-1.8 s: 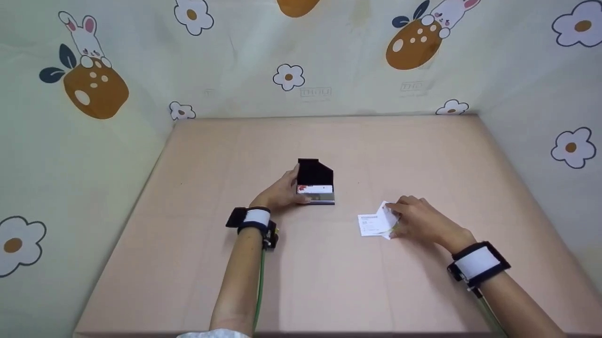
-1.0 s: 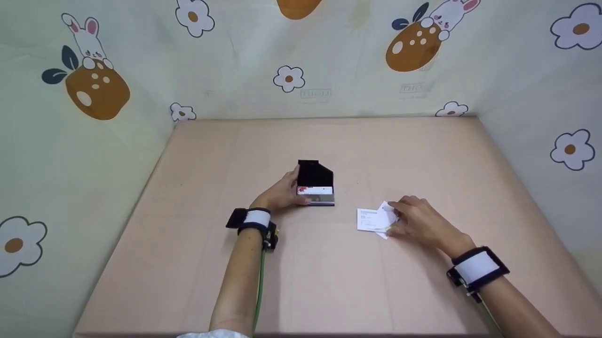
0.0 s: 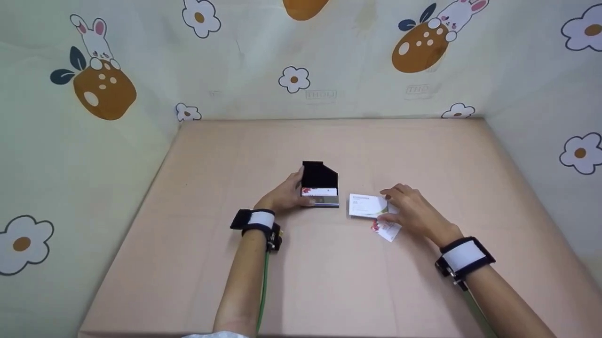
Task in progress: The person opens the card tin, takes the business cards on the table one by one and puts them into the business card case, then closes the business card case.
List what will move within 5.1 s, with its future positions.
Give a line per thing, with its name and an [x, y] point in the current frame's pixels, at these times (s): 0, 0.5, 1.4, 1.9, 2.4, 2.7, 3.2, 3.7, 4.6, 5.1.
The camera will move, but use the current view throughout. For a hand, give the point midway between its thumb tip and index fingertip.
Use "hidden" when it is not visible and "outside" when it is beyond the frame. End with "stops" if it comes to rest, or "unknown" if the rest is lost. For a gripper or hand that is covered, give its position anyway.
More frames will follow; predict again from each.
white business card: [367, 207] [359, 199] [348, 190] [339, 186] [329, 184] [323, 183] [318, 184] stops
right hand: [377, 210] [369, 204] [356, 195] [347, 190] [337, 186] [331, 186] [323, 187] [321, 189] [323, 190] [328, 195]

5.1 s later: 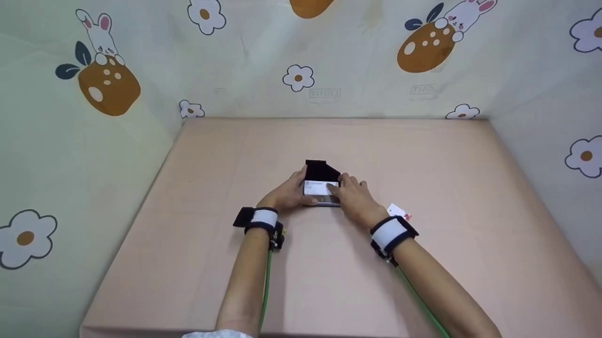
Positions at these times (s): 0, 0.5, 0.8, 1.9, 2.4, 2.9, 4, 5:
red floral business card: [397, 214] [397, 214] [397, 214] [397, 214] [397, 214] [397, 214] [396, 229] [388, 218]
right hand: [331, 194] [332, 201] [331, 201] [367, 218] [387, 224] [394, 218] stops

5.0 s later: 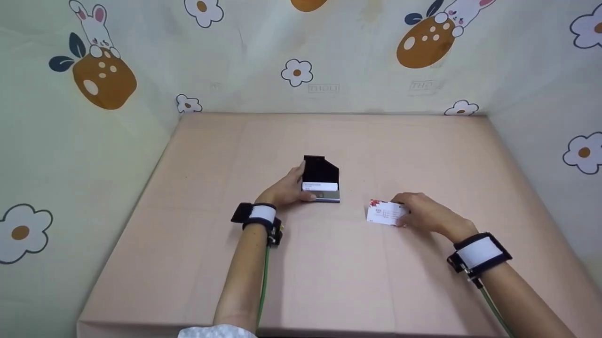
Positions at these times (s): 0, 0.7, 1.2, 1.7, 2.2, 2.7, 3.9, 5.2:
red floral business card: [387, 212] [386, 210] [377, 207] [361, 195] [344, 187] [334, 179] [320, 180] [319, 183]
right hand: [392, 217] [391, 205] [380, 202] [362, 191] [347, 181] [336, 174] [323, 175] [323, 184]

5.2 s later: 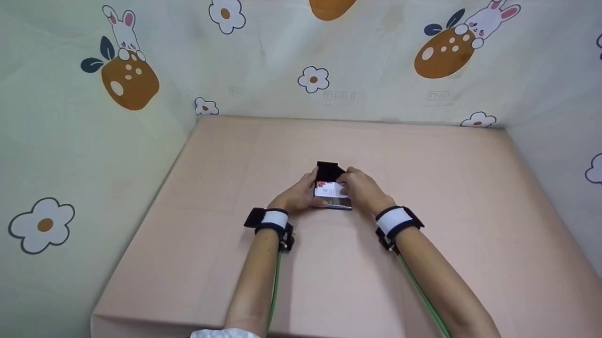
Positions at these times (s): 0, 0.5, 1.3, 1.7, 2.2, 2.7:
right hand: [335, 190] [336, 190] [336, 195] [339, 191] [350, 178] [350, 189]

